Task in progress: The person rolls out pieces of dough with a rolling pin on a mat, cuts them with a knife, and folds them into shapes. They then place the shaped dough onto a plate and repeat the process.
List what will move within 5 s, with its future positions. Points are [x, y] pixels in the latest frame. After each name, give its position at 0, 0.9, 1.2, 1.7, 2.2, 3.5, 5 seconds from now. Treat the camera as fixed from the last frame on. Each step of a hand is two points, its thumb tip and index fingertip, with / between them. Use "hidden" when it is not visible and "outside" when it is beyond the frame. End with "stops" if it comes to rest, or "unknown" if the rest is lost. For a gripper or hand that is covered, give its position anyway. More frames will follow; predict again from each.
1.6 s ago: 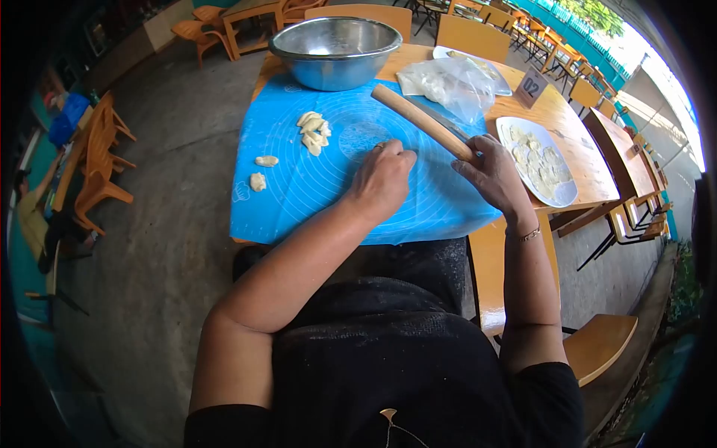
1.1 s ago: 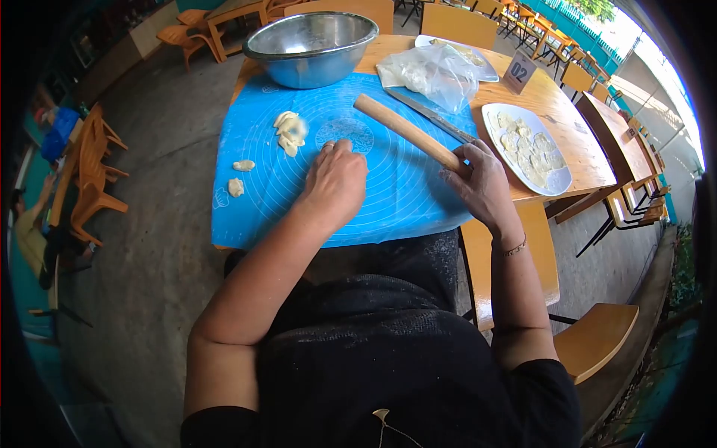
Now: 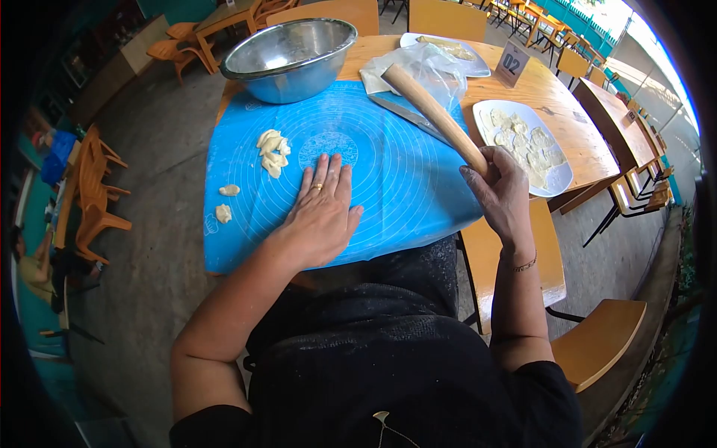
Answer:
wooden rolling pin: [441, 124] [436, 137] [436, 140] [428, 146] [423, 149] [382, 193] [379, 195]
small dough piece: hidden hidden [357, 197] hidden hidden hidden [337, 191]
left hand: [356, 203]/[343, 163] [325, 213]/[317, 199] [363, 201]/[353, 193] [357, 196]/[353, 193] [352, 196]/[354, 185] [349, 172]/[332, 141] [363, 188]/[326, 146]
right hand: [467, 169]/[476, 155] [460, 182]/[468, 169] [460, 186]/[468, 173] [453, 191]/[461, 179] [448, 192]/[458, 181] [393, 186]/[417, 178] [380, 194]/[408, 147]

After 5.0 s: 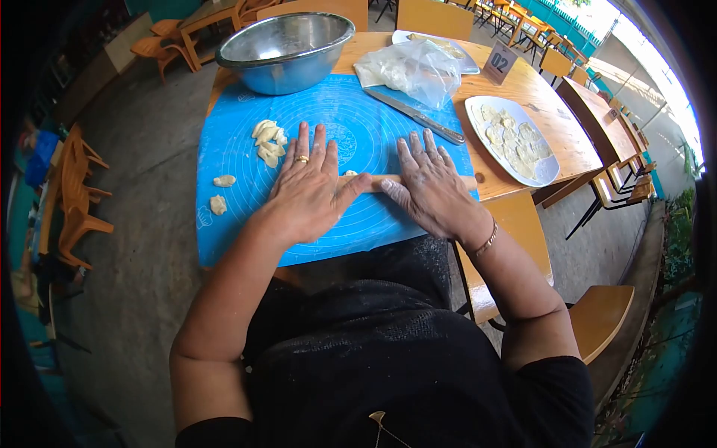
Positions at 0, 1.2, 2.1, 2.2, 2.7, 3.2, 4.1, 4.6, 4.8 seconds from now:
wooden rolling pin: [381, 184] [374, 186] [371, 190] [369, 179] [368, 188] [369, 202] [366, 180] [374, 197] [380, 202]
left hand: [367, 175]/[326, 135] [357, 180]/[321, 143] [361, 203]/[326, 146] [353, 172]/[321, 130] [357, 203]/[322, 143] [367, 245]/[330, 167] [352, 175]/[311, 128] [349, 220]/[316, 155] [335, 189]/[316, 155]
right hand: [383, 182]/[408, 138] [376, 173]/[395, 132] [370, 178]/[390, 137] [360, 156]/[380, 121] [361, 171]/[376, 128] [367, 196]/[377, 147] [349, 152]/[367, 119] [383, 203]/[387, 175] [387, 209]/[393, 191]

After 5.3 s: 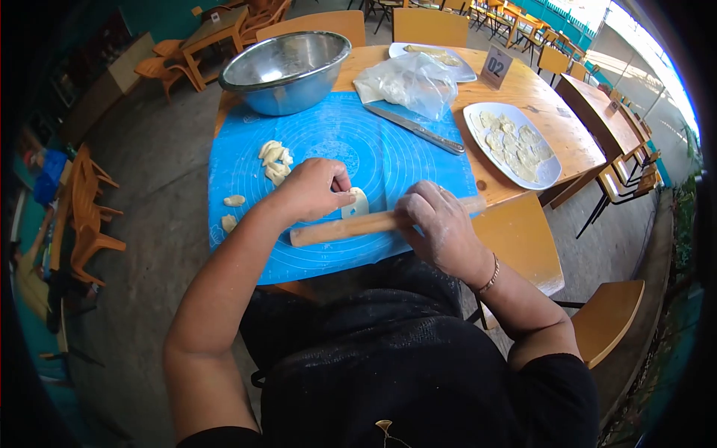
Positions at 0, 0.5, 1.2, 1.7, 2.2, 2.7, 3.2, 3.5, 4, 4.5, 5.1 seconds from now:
wooden rolling pin: [389, 221] [445, 133] [398, 139] [391, 147] [374, 163] [380, 160] [380, 173] [381, 183] [382, 178] [364, 168] [358, 148]
small dough piece: [355, 205] [357, 157] [340, 168] [350, 166] [342, 160] stops
left hand: [351, 199]/[341, 188] [355, 146]/[351, 132] [345, 154]/[332, 152] [328, 167]/[314, 161] [334, 174]/[325, 152] [340, 172]/[322, 148] [341, 217]/[320, 170] [332, 222]/[319, 181] [326, 192]/[326, 172] [323, 197]/[311, 164] [319, 148]/[301, 120]
right hand: [403, 219]/[405, 207] [469, 176]/[491, 157] [425, 167]/[439, 148] [421, 165]/[430, 146] [399, 168]/[385, 149] [386, 154]/[384, 145] [396, 184]/[386, 160] [406, 202]/[387, 176] [404, 182]/[388, 166] [376, 170]/[365, 151] [356, 133]/[355, 128]

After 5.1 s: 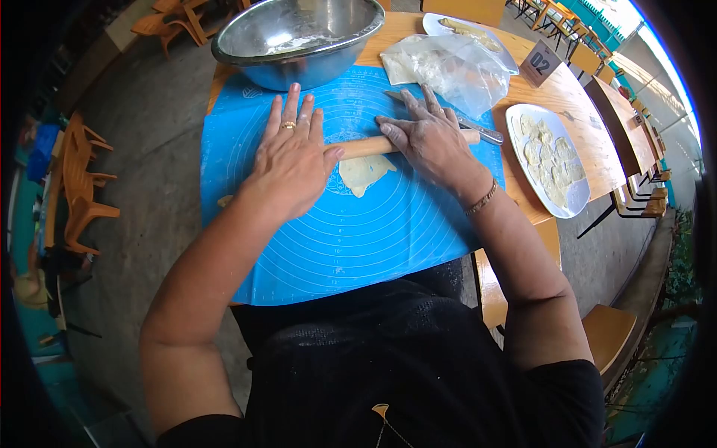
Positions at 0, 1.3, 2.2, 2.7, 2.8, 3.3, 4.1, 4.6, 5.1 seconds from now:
wooden rolling pin: [383, 144] [388, 119] stops
small dough piece: [363, 171] [360, 170] [350, 167] [350, 169] [351, 169] [359, 171] [365, 170] [359, 176] [463, 157]
left hand: [337, 144]/[315, 103] [350, 145]/[355, 127] [332, 144]/[341, 135] [335, 176]/[324, 171] [336, 175]/[328, 172] [361, 146]/[363, 138] [351, 143]/[346, 141] [364, 157]/[360, 156] [357, 145]/[350, 144]
right hand: [385, 128]/[382, 117] [388, 160]/[390, 157] [368, 183]/[373, 163] [376, 166]/[374, 157] [373, 167]/[373, 157] [384, 156]/[388, 151] [400, 148]/[405, 143] [363, 171]/[365, 153] [469, 143]/[460, 141]

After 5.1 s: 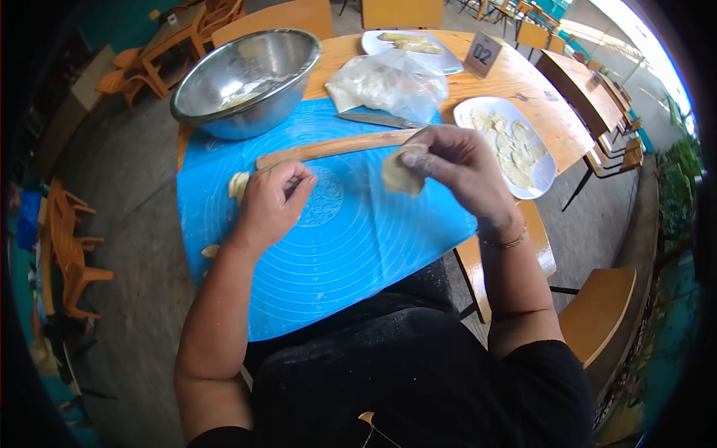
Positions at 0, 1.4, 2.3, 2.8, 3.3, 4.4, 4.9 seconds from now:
small dough piece: [403, 170] [531, 158] [530, 157] hidden hidden hidden hidden
small dough piece: [210, 276] [210, 276] [210, 276] [210, 276] [210, 276] [307, 228] [339, 210]
left hand: [314, 178]/[308, 178] [310, 185]/[306, 181] [309, 186]/[306, 181] [224, 155]/[221, 150] [201, 256]/[189, 244] [314, 222]/[309, 217] [346, 213]/[335, 183]
right hand: [408, 155]/[401, 155] [533, 143]/[530, 149] [555, 144]/[556, 140] [475, 154]/[480, 143] [368, 204]/[369, 192] [436, 212]/[442, 189] [437, 193]/[433, 178]

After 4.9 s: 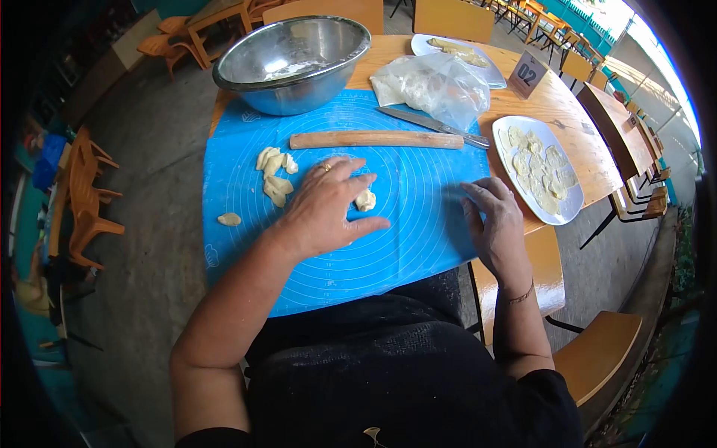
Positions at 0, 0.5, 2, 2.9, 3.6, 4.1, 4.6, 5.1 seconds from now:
wooden rolling pin: [378, 139] [378, 139] [395, 207] [394, 218] [394, 255] [391, 216] [391, 244] [379, 220]
small dough piece: [365, 200] [368, 197] [362, 229] [362, 229] [362, 229] [362, 229] [362, 229] [356, 215]
left hand: [372, 205]/[366, 173] [371, 205]/[368, 168] [350, 251]/[343, 195] [369, 182]/[345, 136] [374, 295]/[351, 219] [370, 212]/[342, 155] [360, 326]/[344, 268] [348, 277]/[299, 197]
right hand: [465, 201]/[464, 185] [426, 155]/[418, 125] [414, 237]/[429, 182] [377, 171]/[399, 127] [386, 255]/[410, 194] [372, 188]/[395, 138] [383, 239]/[393, 180] [351, 212]/[365, 153]

